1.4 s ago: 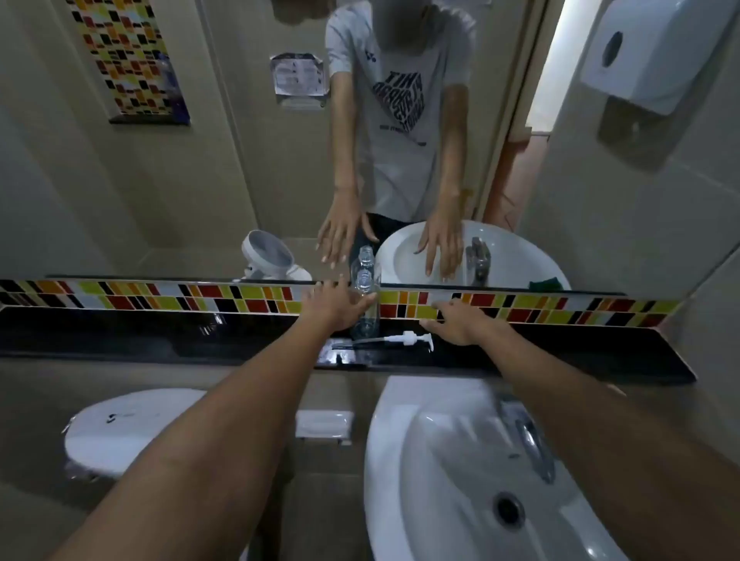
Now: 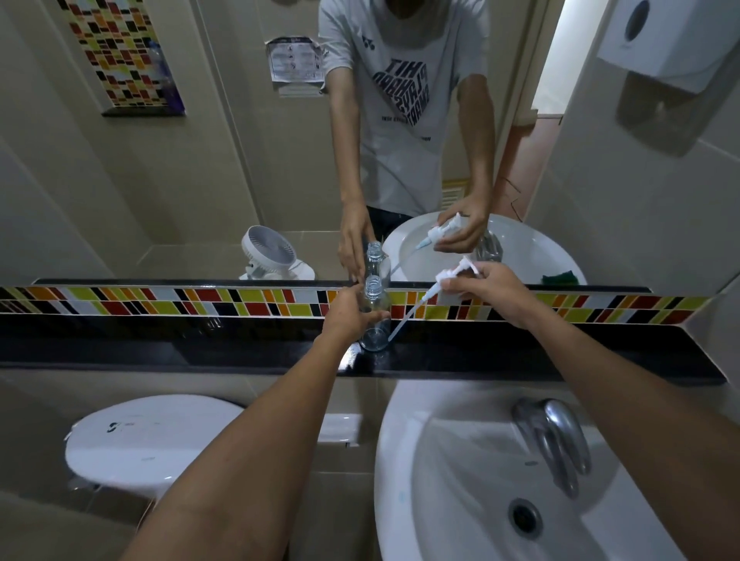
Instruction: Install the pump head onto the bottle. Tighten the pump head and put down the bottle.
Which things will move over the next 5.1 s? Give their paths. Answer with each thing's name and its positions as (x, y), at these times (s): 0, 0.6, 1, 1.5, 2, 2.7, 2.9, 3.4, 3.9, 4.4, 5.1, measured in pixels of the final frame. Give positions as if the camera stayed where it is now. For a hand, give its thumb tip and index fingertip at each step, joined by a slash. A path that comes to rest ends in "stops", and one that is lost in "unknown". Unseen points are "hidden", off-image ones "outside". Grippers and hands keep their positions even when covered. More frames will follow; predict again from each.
white pump head with tube: (447, 278) (419, 192) (384, 243) (373, 273) (375, 276) (375, 276) (376, 275) (375, 273) (375, 279) stops
right hand: (445, 285)/(444, 282) (415, 207)/(419, 194) (379, 256)/(385, 250) (367, 283)/(372, 279) (366, 289)/(380, 281) (360, 288)/(375, 267) (366, 292)/(375, 280) (363, 281)/(390, 281) (378, 294)/(389, 271) (376, 298)/(386, 274) (373, 301)/(380, 276)

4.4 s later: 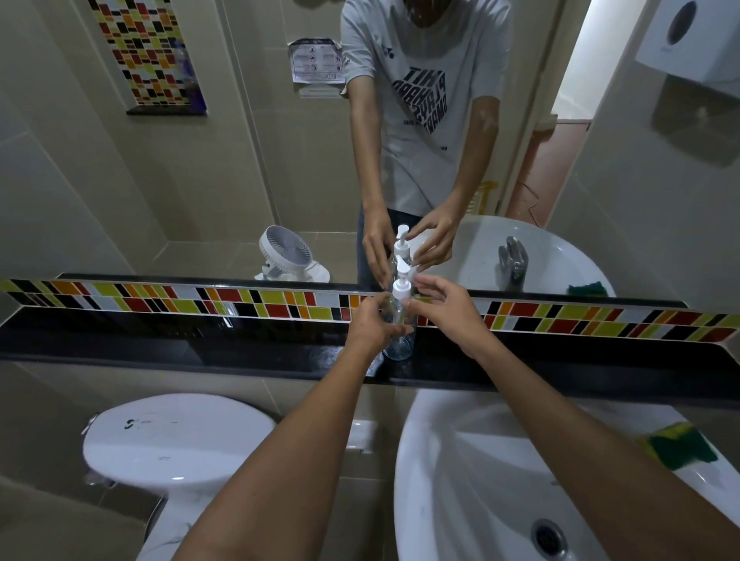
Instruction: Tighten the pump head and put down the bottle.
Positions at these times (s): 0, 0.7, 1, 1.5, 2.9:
right hand: (403, 305)/(413, 280) (400, 308)/(407, 282) (397, 304)/(405, 278) (393, 297)/(398, 275) (410, 257)/(396, 266)

